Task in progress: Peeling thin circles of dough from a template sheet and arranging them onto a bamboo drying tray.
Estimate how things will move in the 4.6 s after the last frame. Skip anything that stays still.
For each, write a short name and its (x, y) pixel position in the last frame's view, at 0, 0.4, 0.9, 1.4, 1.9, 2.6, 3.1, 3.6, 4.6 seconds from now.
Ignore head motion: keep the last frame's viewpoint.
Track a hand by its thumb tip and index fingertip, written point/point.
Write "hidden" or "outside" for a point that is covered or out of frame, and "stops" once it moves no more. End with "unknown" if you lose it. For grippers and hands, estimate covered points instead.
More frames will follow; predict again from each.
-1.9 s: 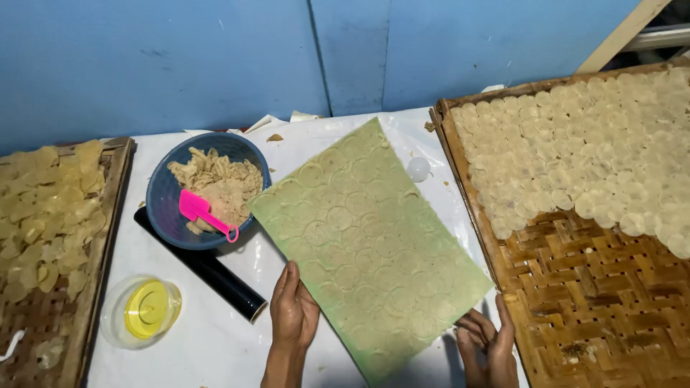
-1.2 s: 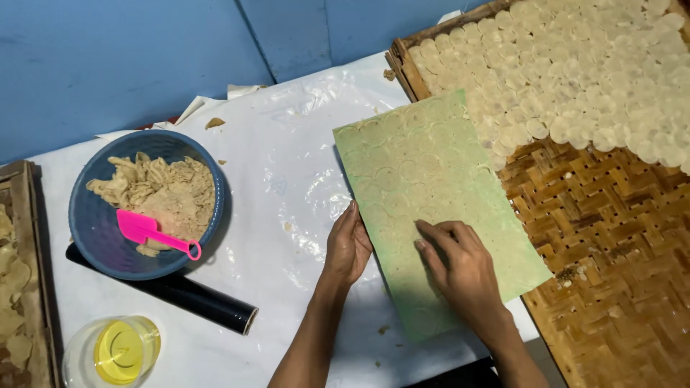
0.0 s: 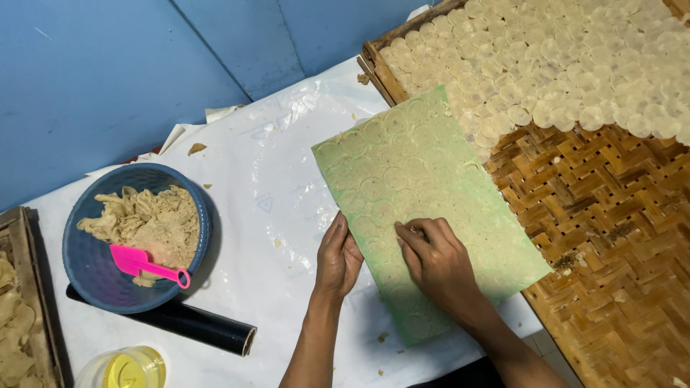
green template sheet with dough: (427, 213) (430, 214) (433, 216) (432, 212) (429, 214) (494, 219) (512, 218) (513, 226) (513, 224)
thin dough circle: (388, 231) (388, 231) (399, 235) (444, 229) (663, 206) outside outside stops
thin dough circle: hidden hidden hidden (479, 210) (479, 210) (479, 210) (479, 210) (479, 210) (505, 202)
left hand: (343, 218)/(356, 196) (345, 218)/(356, 195) (349, 219)/(358, 197) (351, 216)/(359, 195) (351, 216)/(367, 212) (414, 203)/(430, 193) (422, 196)/(438, 180) (419, 199)/(437, 184) (426, 194)/(449, 185)
right hand: (400, 237)/(394, 228) (399, 240)/(400, 230) (406, 241)/(405, 234) (446, 233)/(445, 225) (664, 208)/(669, 204) outside (644, 179)/(647, 170) (486, 215)/(478, 198) (506, 200)/(508, 194)

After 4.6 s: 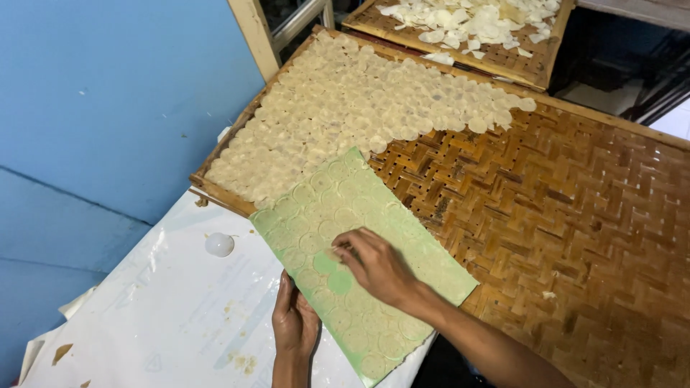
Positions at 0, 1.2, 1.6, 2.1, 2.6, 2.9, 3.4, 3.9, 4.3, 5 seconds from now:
thin dough circle: (316, 241) (316, 241) (316, 241) (320, 245) (397, 188) (428, 143) (429, 134) (417, 137) stops
thin dough circle: hidden hidden hidden hidden (342, 234) (342, 234) (342, 234) (342, 234) (341, 233) (410, 166)
right hand: (339, 251)/(339, 245) (393, 186)/(391, 173) (326, 250)/(313, 239) (321, 246)/(318, 244) (400, 188)/(396, 183) (436, 139)/(435, 137) (435, 132)/(437, 118) (339, 235)/(329, 225) (334, 235)/(334, 229) (415, 159)/(415, 156)

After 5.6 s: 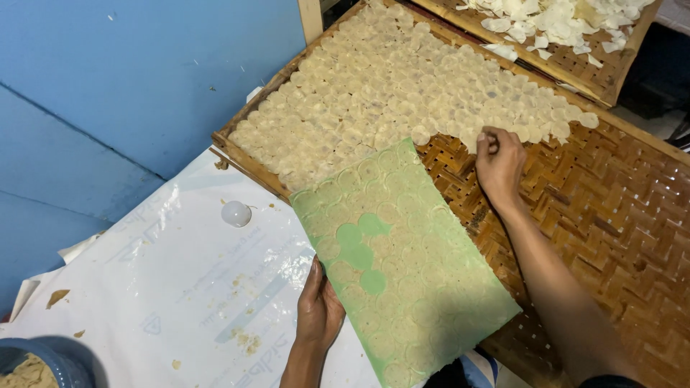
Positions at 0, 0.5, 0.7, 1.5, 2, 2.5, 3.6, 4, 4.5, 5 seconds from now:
green template sheet with dough: (402, 262) (402, 263) (400, 264) (400, 262) (393, 261) (398, 263) (401, 263) (406, 274) (377, 329) (361, 361)
thin dough circle: hidden hidden hidden hidden (340, 274) (340, 274) (341, 276) (342, 289) (385, 292) (363, 244)
left hand: (317, 265)/(335, 247) (318, 266)/(336, 247) (317, 265)/(335, 247) (316, 265)/(335, 246) (316, 263)/(336, 246) (318, 264)/(336, 247) (320, 268)/(337, 249) (321, 273)/(346, 259) (307, 387)/(318, 354) outside
right hand: (484, 140)/(486, 132) (486, 154)/(476, 142) (478, 153)/(473, 145) (482, 159)/(472, 135) (387, 223)/(387, 222) (364, 245)/(365, 240) (347, 275)/(347, 271) (355, 291)/(352, 291) (400, 302)/(389, 292) (369, 252)/(366, 246)

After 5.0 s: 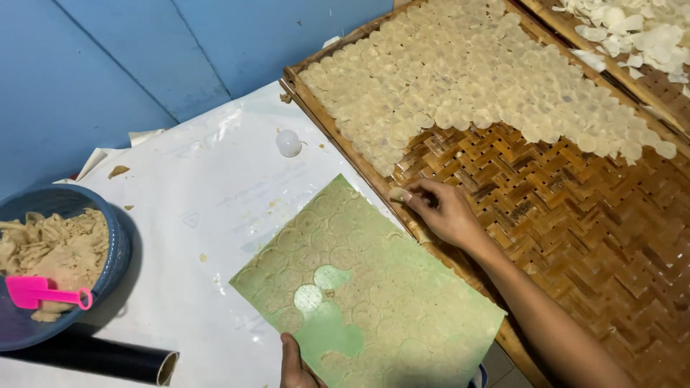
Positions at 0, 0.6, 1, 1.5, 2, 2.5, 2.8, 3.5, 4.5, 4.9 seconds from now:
green template sheet with dough: (367, 302) (362, 298) (363, 291) (363, 289) (361, 287) (360, 278) (355, 271) (361, 265) (364, 272) (363, 271)
thin dough circle: (399, 195) (396, 174) (391, 180) (394, 177) (394, 167) stops
left hand: (286, 339)/(300, 314) (283, 336)/(306, 312) (282, 332)/(304, 309) (282, 331)/(306, 306) (280, 329)/(303, 304) (279, 320)/(307, 296) (281, 307)/(313, 283) (285, 312)/(319, 295) (279, 315)/(308, 281) (280, 313)/(316, 282)
right hand: (406, 198)/(403, 194) (396, 177)/(398, 171) (392, 177)/(393, 177) (395, 176)/(394, 168) (416, 179)/(419, 160) (427, 225)/(426, 216) (366, 273)/(356, 266) (293, 294)/(288, 278) (296, 298)/(299, 295) (293, 302)/(297, 291)

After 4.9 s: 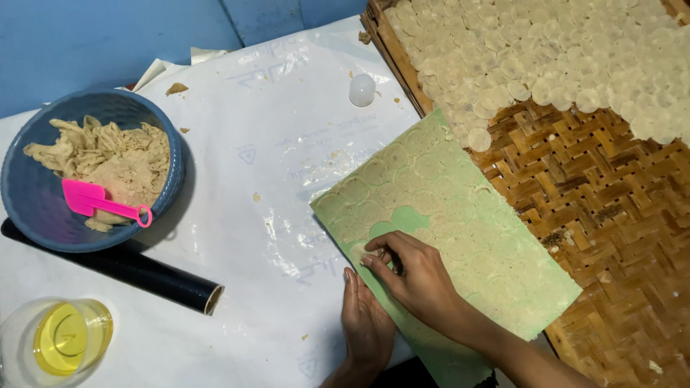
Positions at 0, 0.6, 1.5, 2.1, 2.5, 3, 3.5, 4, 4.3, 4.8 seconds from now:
thin dough circle: (364, 253) (363, 253) (402, 235) (494, 133) (498, 129) stops
thin dough circle: hidden hidden (377, 206) (377, 206) (377, 206) (377, 206) (377, 203) (399, 200) (487, 155) (519, 115)
right hand: (367, 262)/(370, 252) (367, 257)/(370, 252) (416, 233)/(409, 225) (505, 131)/(505, 124) (511, 123)/(523, 107) (381, 210)/(381, 187) (379, 203)/(384, 199) (415, 201)/(414, 191) (491, 156)/(490, 152) (520, 114)/(523, 109)

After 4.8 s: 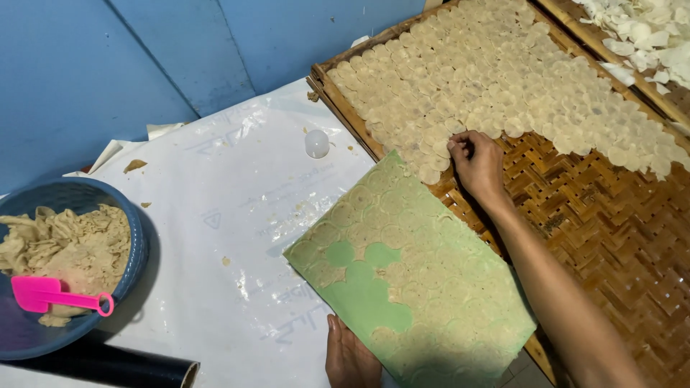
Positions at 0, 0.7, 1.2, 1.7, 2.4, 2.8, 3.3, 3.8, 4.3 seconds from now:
thin dough circle: (453, 148) (434, 150) stops
thin dough circle: (327, 275) (327, 275) (327, 275) (317, 279) (337, 279) (340, 280) (343, 280) (344, 279) (383, 247)
left hand: (333, 321)/(352, 291) (332, 321)/(362, 290) (329, 319)/(357, 286) (328, 318)/(350, 280) (337, 319)/(360, 294) (346, 306)/(361, 293) (345, 309)/(357, 296) (347, 305)/(356, 291) (355, 318)/(360, 298)
right hand: (454, 147)/(455, 143) (365, 231)/(361, 221) (324, 277)/(326, 271) (325, 286)/(321, 263) (345, 270)/(343, 267) (346, 283)/(342, 272) (346, 277)/(341, 261) (348, 275)/(345, 267) (378, 249)/(379, 243)

